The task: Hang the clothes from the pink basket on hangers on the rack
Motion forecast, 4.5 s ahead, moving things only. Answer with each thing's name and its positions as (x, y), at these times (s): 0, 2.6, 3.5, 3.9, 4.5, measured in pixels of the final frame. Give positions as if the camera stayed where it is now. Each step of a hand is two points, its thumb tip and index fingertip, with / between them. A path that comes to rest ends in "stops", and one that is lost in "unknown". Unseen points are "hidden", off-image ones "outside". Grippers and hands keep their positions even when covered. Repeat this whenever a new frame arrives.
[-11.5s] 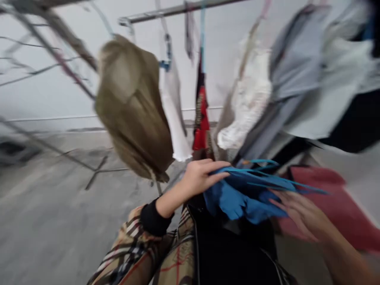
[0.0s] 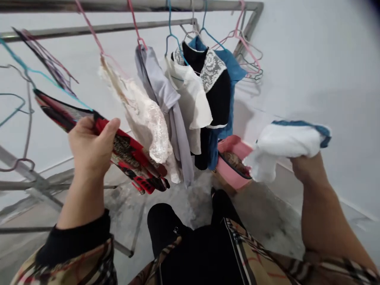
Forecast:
red patterned garment: (116, 146) (241, 162) stops
cream lace garment: (145, 123) (135, 126) (141, 127) (143, 135) (140, 136)
left hand: (117, 117)/(110, 131) (149, 125)/(141, 123) (147, 146)/(146, 143) (150, 147)/(148, 142) (119, 120)/(115, 120)

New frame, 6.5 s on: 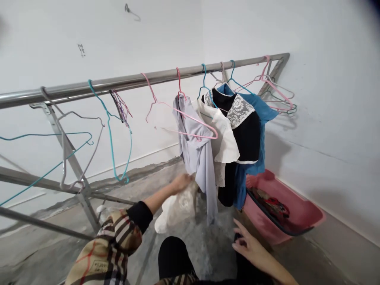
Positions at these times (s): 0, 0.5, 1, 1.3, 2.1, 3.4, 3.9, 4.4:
cream lace garment: hidden hidden (337, 173) (287, 191) (285, 215) (285, 215) (285, 215) hidden
lavender shirt: (197, 150) (197, 150) (196, 144) (199, 144) (198, 181) hidden hidden (287, 203)

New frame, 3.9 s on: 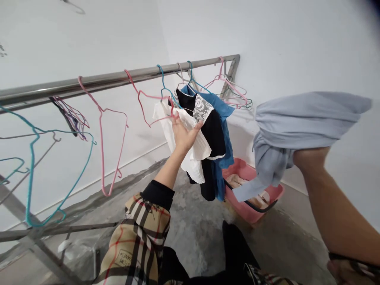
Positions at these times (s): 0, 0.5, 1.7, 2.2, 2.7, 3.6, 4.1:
white short-sleeved top: (187, 142) (187, 141) (230, 239) (280, 155) (253, 189) stops
black top with lace collar: (211, 136) (211, 136) (211, 136) (211, 136) (206, 139) (211, 143) (202, 147)
left hand: (203, 123)/(178, 110) (195, 122)/(190, 126) (233, 207)/(231, 210) (216, 154)/(212, 140) (215, 124)/(198, 111) (205, 110)/(200, 111) (197, 116)/(190, 117)

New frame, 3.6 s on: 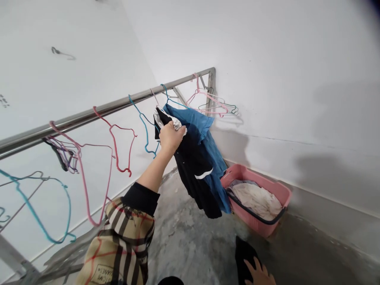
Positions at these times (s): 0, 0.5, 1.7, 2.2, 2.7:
black top with lace collar: (191, 162) (181, 168) (214, 274) (232, 219) (241, 192)
left hand: (183, 128)/(178, 130) (174, 136)/(168, 138) (234, 278)/(218, 257) outside/(187, 274) outside

